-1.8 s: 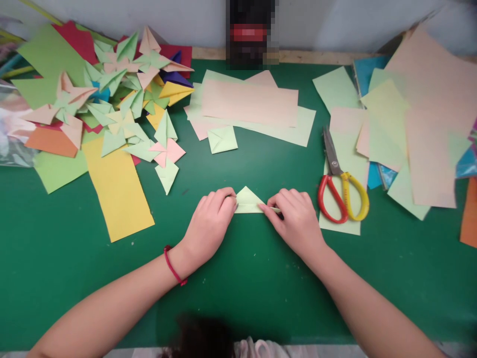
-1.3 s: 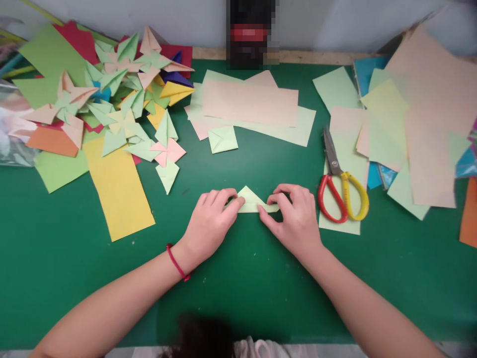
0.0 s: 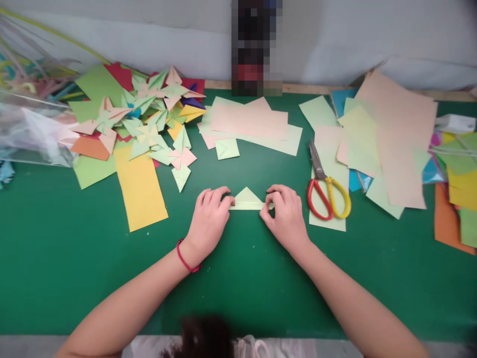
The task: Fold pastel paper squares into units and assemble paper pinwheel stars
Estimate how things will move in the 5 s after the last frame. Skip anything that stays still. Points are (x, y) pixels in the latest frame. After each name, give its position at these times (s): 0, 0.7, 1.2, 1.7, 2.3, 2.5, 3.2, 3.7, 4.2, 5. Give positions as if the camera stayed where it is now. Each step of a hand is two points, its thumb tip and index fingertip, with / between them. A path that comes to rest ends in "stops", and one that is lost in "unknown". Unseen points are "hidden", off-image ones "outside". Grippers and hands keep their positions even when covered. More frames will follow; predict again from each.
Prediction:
light green folded paper: (247, 201) (246, 203) (240, 183) (252, 193) (241, 195) (243, 195) (241, 188) (245, 187) (257, 190) (236, 188)
left hand: (224, 207)/(233, 205) (239, 209)/(233, 198) (236, 195)/(231, 195) (238, 192)/(235, 199) (244, 200)/(244, 220) (245, 200)/(244, 223) (237, 191)/(235, 205) (229, 188)/(237, 206) (248, 202)/(250, 198) (240, 194)/(237, 192)
right hand: (269, 204)/(267, 204) (270, 204)/(262, 198) (276, 194)/(280, 184) (265, 193)/(261, 210) (254, 200)/(251, 224) (254, 198)/(251, 228) (258, 191)/(253, 190) (267, 188)/(260, 190) (266, 188)/(264, 180) (252, 205)/(239, 203)

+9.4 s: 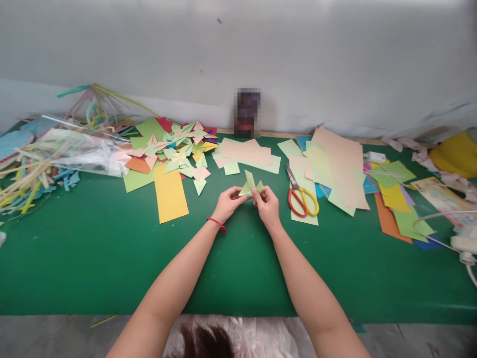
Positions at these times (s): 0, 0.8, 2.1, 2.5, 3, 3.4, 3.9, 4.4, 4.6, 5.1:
light green folded paper: (250, 186) (250, 185) (248, 188) (247, 188) (250, 186) (252, 185) (247, 194) stops
left hand: (250, 197)/(247, 194) (247, 190)/(247, 196) (251, 197)/(249, 197) (251, 198)/(246, 200) (250, 194)/(240, 199) (248, 192)/(243, 199) (242, 188)/(244, 196) (244, 195)/(247, 188) stops
right hand: (254, 191)/(257, 198) (253, 191)/(257, 199) (251, 193)/(256, 201) (251, 194)/(255, 200) (253, 192)/(259, 200) (254, 190)/(259, 197) (252, 198)/(249, 196) (254, 200)/(249, 198) (254, 200)/(249, 202) (253, 205)/(245, 203)

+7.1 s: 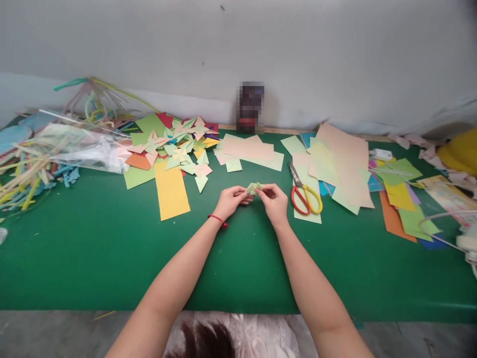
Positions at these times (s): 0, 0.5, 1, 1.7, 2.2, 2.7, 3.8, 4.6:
left hand: (251, 193)/(250, 193) (251, 196)/(249, 188) (249, 193)/(246, 192) (244, 188)/(240, 189) (249, 192)/(250, 195) (248, 190)/(249, 187) (247, 190)/(248, 193) (250, 192)/(250, 196)

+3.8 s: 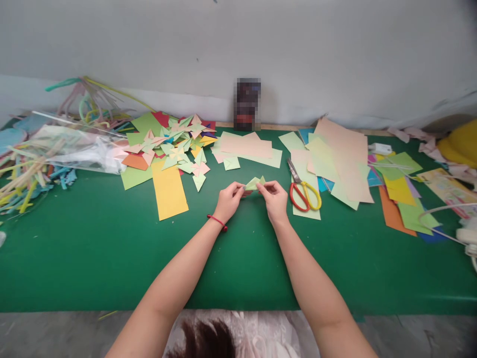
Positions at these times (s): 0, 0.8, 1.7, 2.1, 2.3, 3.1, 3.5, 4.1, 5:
left hand: (245, 188)/(246, 191) (248, 190)/(248, 194) (251, 192)/(250, 196) (251, 193)/(250, 196) (251, 196)/(249, 184) (248, 192)/(246, 190) stops
right hand: (259, 185)/(263, 187) (256, 186)/(260, 188) (254, 187)/(262, 181) (253, 188)/(254, 191) (255, 186)/(256, 189) stops

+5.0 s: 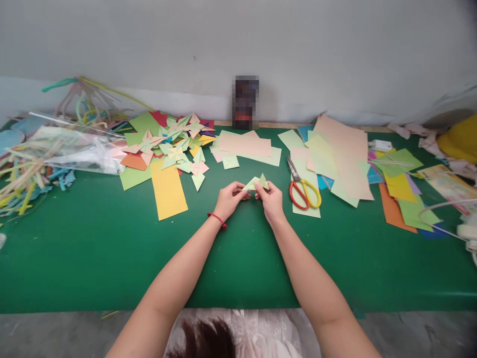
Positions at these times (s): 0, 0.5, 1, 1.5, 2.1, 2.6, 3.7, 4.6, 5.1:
light green folded paper: (254, 184) (255, 183) (255, 184) (252, 185) (252, 186) (253, 188) (255, 189) (253, 194) (252, 195)
left hand: (249, 191)/(247, 191) (248, 188)/(248, 194) (248, 188)/(249, 191) (249, 190)/(247, 196) (250, 190)/(247, 198) (252, 194)/(250, 199) (252, 193)/(248, 201) (250, 191)/(248, 199) (250, 192)/(249, 195)
right hand: (257, 184)/(258, 188) (257, 183)/(258, 188) (256, 184)/(257, 188) (252, 187)/(255, 191) (251, 186)/(254, 191) (250, 188)/(256, 193) (250, 189)/(255, 196) stops

